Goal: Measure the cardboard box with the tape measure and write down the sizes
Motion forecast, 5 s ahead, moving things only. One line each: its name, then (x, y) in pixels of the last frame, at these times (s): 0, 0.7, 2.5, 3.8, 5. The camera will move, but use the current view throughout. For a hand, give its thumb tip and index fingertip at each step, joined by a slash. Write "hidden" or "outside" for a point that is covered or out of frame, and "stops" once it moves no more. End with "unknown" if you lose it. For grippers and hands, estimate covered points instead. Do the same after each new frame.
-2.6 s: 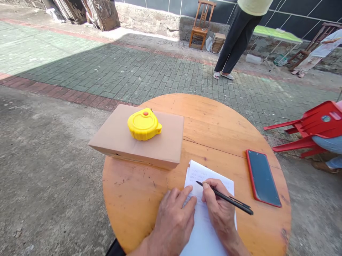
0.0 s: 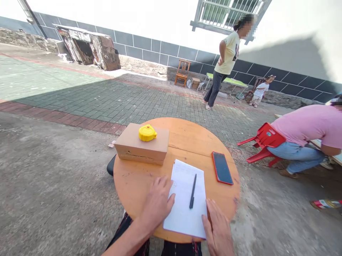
yellow tape measure: (147, 133) (147, 133) (184, 150) outside (191, 155)
brown cardboard box: (143, 144) (143, 144) (146, 161) (144, 175) (144, 175)
left hand: (171, 194)/(175, 185) (186, 211)/(183, 194) (115, 167)/(110, 154) outside (123, 147)/(114, 153)
right hand: (204, 217)/(206, 201) (209, 210)/(209, 197) (181, 146)/(185, 137) outside (187, 157)/(181, 153)

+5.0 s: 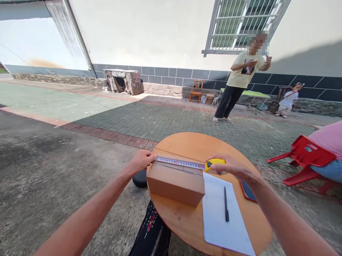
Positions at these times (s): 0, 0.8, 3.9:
brown cardboard box: (176, 181) (176, 181) (179, 165)
left hand: (158, 156)/(152, 161) (160, 156)/(152, 162) (174, 150)/(176, 149)

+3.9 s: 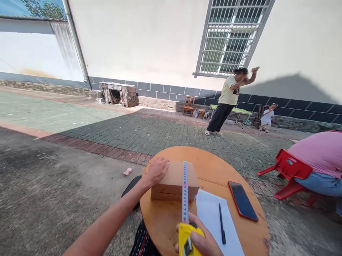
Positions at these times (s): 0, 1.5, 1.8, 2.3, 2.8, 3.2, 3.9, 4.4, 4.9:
yellow tape measure: hidden outside outside outside outside (178, 180) (171, 168) stops
brown cardboard box: (174, 180) (176, 179) (176, 179) (176, 179) (176, 179) (176, 179) (176, 181) (167, 176) (167, 176)
black pen: (222, 224) (222, 224) (222, 224) (222, 224) (222, 224) (222, 224) (222, 224) (222, 224) (236, 220)
white paper notepad: (218, 224) (218, 224) (218, 224) (218, 224) (218, 224) (218, 224) (218, 224) (218, 224) (220, 232)
left hand: (169, 165)/(171, 164) (163, 187)/(166, 187) (162, 211)/(164, 207) (169, 220)/(172, 216) (175, 240)/(183, 237) (157, 239)/(162, 241) (157, 202)/(151, 185) (161, 219)/(161, 202) outside/(216, 249)

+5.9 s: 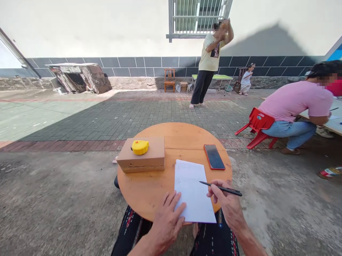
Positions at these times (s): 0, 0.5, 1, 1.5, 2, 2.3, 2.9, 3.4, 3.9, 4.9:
black pen: (221, 188) (201, 174) (194, 167) (192, 168) stops
left hand: (181, 217)/(186, 206) (187, 218)/(187, 205) (181, 194)/(187, 192) (182, 188)/(186, 186) (182, 188)/(186, 183) stops
right hand: (212, 183)/(211, 184) (193, 171)/(192, 172) (186, 165)/(186, 169) stops

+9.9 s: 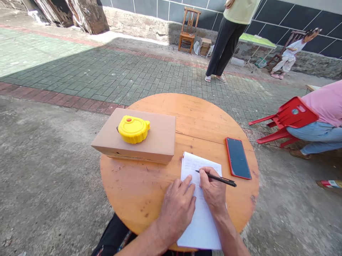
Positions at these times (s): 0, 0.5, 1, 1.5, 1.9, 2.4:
black pen: (216, 178) (226, 182) (238, 211) (240, 217) (228, 212) (224, 193)
white paper notepad: (202, 200) (202, 200) (204, 202) (205, 207) (209, 211) (209, 211)
left hand: (191, 196)/(196, 189) (191, 196)/(195, 189) (191, 196)/(195, 190) (191, 201)/(193, 192) (189, 245)/(198, 223) (192, 236)/(198, 223)
right hand: (201, 170)/(199, 173) (213, 167)/(213, 163) (229, 203)/(226, 189) (235, 210)/(232, 195) (232, 209)/(222, 194) (241, 201)/(228, 184)

